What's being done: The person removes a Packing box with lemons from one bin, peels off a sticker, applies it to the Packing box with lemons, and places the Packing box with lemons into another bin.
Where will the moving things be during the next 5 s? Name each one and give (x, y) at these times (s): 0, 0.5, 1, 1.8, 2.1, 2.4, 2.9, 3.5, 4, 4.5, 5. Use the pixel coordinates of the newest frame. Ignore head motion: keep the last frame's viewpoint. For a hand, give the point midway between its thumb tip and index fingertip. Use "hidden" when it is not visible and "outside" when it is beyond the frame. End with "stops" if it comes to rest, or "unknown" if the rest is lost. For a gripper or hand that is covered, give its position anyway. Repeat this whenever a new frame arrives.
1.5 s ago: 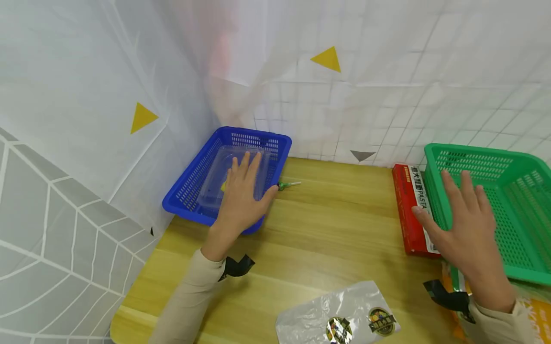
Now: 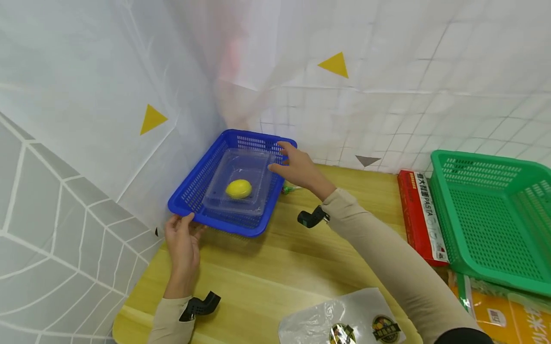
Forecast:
clear plastic box with lemon: (238, 183) (238, 183) (240, 184) (233, 186) (237, 177) (243, 172) (258, 175) (281, 185) (304, 196) (318, 209) (322, 223)
right hand: (278, 154) (266, 152) (265, 158) (262, 172) (270, 159) (284, 147) (305, 147) (331, 156) (353, 169) (368, 184) (368, 198)

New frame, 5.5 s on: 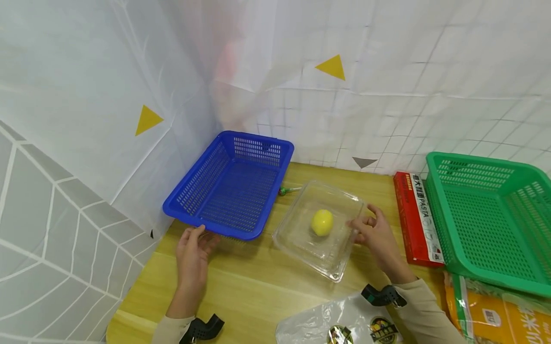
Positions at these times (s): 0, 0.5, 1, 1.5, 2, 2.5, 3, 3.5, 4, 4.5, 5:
clear plastic box with lemon: (319, 228) (318, 228) (323, 223) (332, 224) (337, 226) (337, 230) (339, 231) stops
left hand: (207, 229) (271, 251) (289, 243) (293, 241) (297, 244) (299, 250) (300, 252) (301, 254) (300, 251) stops
right hand: (365, 210) (368, 200) (372, 209) (379, 225) (385, 236) (387, 242) (388, 245) (388, 248) (396, 249) (359, 297) (336, 338)

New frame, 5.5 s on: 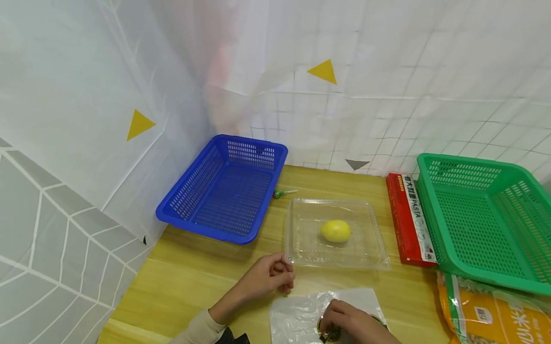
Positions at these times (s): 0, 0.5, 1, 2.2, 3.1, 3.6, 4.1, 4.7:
round black and gold sticker: (328, 330) (324, 328) (325, 327) (341, 267) (339, 233) (334, 224) stops
left hand: (299, 276) (301, 289) (307, 306) (309, 319) (336, 234) (332, 224) (330, 227) (328, 226)
right hand: (328, 341) (324, 329) (322, 326) (350, 259) (349, 224) (345, 218) (344, 221) (344, 223)

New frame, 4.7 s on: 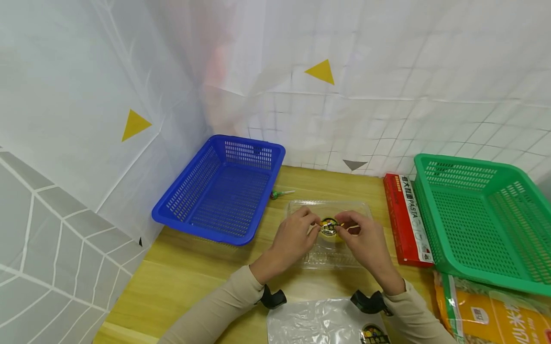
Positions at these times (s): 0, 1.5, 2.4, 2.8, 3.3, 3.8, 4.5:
left hand: (326, 226) (326, 230) (296, 216) (298, 222) stops
right hand: (342, 224) (341, 232) (377, 220) (380, 227) (378, 231) stops

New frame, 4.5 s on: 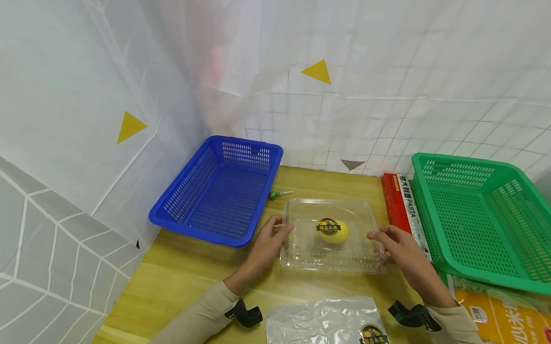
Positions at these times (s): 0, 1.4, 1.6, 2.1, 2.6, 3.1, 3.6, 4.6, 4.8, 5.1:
clear plastic box with lemon: (331, 235) (344, 247) (347, 250) (348, 246) (350, 239) (355, 235) (353, 225) (370, 200) (377, 199) (385, 199)
round black and gold sticker: (328, 226) (340, 237) (343, 239) (346, 235) (348, 229) (350, 225) (350, 214) (369, 188) (375, 187) (384, 188)
left hand: (297, 222) (302, 217) (304, 222) (304, 219) (306, 214) (305, 210) (304, 204) (329, 188) (334, 188) (339, 188)
right hand: (375, 233) (387, 230) (390, 228) (395, 226) (398, 219) (419, 218) (455, 233) outside stops

